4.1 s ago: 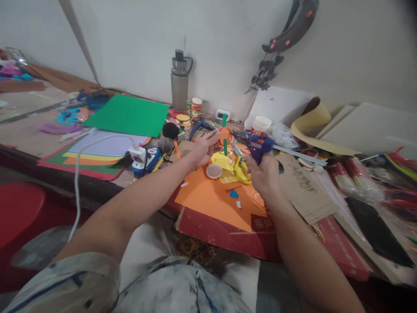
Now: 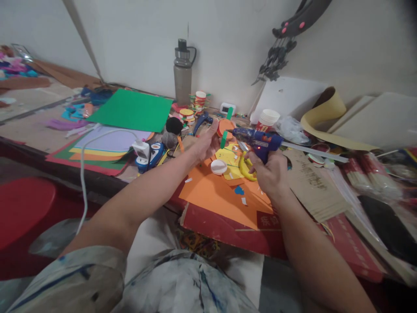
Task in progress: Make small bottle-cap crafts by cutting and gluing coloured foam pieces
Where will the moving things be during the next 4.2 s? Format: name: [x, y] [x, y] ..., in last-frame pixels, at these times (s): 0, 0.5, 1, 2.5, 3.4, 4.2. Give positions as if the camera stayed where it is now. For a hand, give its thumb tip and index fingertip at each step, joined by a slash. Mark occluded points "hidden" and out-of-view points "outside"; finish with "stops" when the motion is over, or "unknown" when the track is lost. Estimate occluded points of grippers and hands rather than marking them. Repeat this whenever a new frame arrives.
blue hot glue gun: [265, 142] [312, 149] [344, 182] [322, 188] stops
cap craft with orange foam disc and green strips: [226, 129] [226, 127] [226, 126] [236, 138] stops
white bottle cap: [218, 166] [218, 166] [218, 166] [245, 142] [243, 143] [242, 139]
left hand: [219, 115]/[230, 120] [220, 116]/[226, 122] [220, 113]/[227, 121] [237, 147]/[240, 128] [237, 151]/[245, 131] [235, 136]/[243, 134]
right hand: [247, 150]/[249, 154] [295, 153]/[296, 158] [330, 183]/[326, 194] [236, 147]/[250, 131] [234, 148]/[244, 131] [240, 143]/[251, 130]

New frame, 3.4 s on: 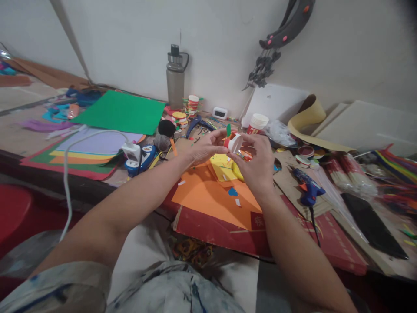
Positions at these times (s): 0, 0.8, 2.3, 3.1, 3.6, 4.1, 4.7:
left hand: [230, 152]/[237, 134] [227, 138]/[235, 137] [229, 142]/[235, 139] [235, 150]/[235, 144] [232, 150]/[234, 141] [233, 138]/[230, 145] [231, 136]/[228, 146]
right hand: [227, 150]/[236, 134] [233, 145]/[243, 133] [236, 146]/[242, 143] [237, 145]/[237, 143] [235, 146]/[236, 144] [235, 144]/[236, 148] [235, 145]/[237, 148]

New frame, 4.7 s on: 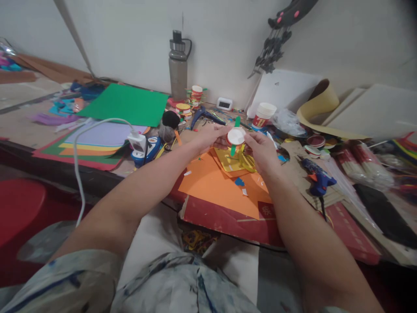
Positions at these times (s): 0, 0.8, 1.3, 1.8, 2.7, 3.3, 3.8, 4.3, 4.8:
left hand: [237, 124]/[234, 135] [226, 122]/[227, 131] [239, 131]/[231, 139] [241, 128]/[231, 138] [234, 117]/[242, 126] [237, 120]/[241, 129] [235, 120]/[241, 127] stops
right hand: [241, 133]/[243, 138] [239, 136]/[244, 137] [239, 134]/[245, 137] [239, 135]/[244, 137] [232, 138]/[241, 124] [230, 140]/[240, 124] [232, 141]/[242, 125] stops

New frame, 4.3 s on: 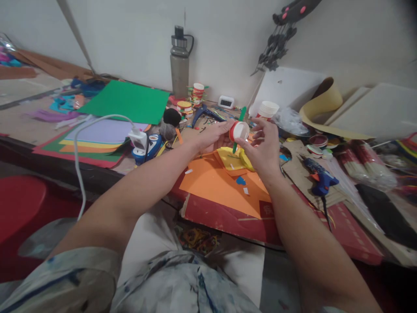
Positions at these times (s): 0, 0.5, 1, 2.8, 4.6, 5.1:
cap craft with orange foam disc and green strips: [234, 132] [233, 132] [234, 132] hidden [226, 154] [226, 154]
white bottle cap: [240, 132] [240, 131] [241, 132] hidden [224, 150] [224, 150]
left hand: [235, 116]/[241, 127] [234, 116]/[242, 125] [236, 117]/[242, 124] [266, 128]/[255, 147] [236, 106]/[232, 120] [218, 82]/[224, 102]

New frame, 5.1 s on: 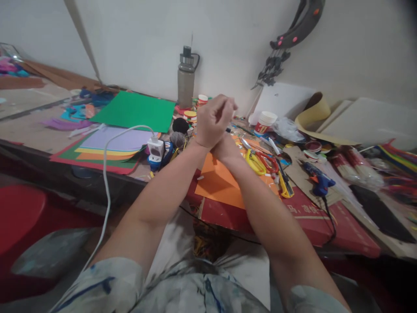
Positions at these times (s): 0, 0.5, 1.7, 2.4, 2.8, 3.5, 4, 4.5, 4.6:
orange foam strip: hidden hidden [234, 128] [234, 125] [250, 132] [253, 133] [253, 138] stops
left hand: [233, 97]/[236, 113] [245, 123]/[241, 136] [241, 130]/[236, 135] [240, 137]/[234, 138] [239, 147]/[246, 146] [250, 149]/[249, 149] [250, 148]/[250, 152] [246, 148]/[248, 152] [246, 146]/[246, 150]
right hand: [212, 139]/[213, 137] [242, 142]/[238, 136] [235, 142]/[234, 146] [234, 141]/[235, 144] [248, 133]/[252, 135] [250, 132]/[257, 130] [257, 126]/[257, 133] [261, 126]/[261, 130] [262, 125]/[262, 130]

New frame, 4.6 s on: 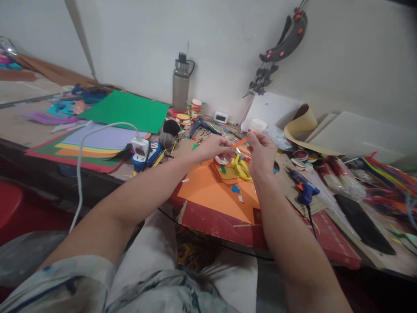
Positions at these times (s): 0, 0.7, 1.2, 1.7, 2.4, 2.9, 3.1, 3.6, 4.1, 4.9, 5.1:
orange foam strip: [240, 143] [234, 134] [226, 133] [225, 130] [226, 136] [241, 125] [238, 126] [250, 121] [226, 127] [223, 134] [224, 134]
left hand: [234, 151]/[234, 156] [223, 129]/[220, 130] [216, 120]/[213, 123] [227, 127]/[223, 133] [223, 125]/[221, 128] [209, 120]/[207, 125] [208, 121]/[205, 128] [242, 155]/[244, 150] [237, 130]/[229, 137] [228, 135]/[225, 137] [229, 137]/[226, 139]
right hand: [248, 131]/[249, 137] [243, 133]/[246, 138] [235, 139]/[238, 143] [234, 139]/[236, 142] [228, 143]/[230, 146] [243, 136]/[244, 140] [241, 137]/[243, 140] [249, 133]/[252, 138] [232, 140]/[234, 144] [230, 146]/[229, 138] [229, 145]/[226, 146]

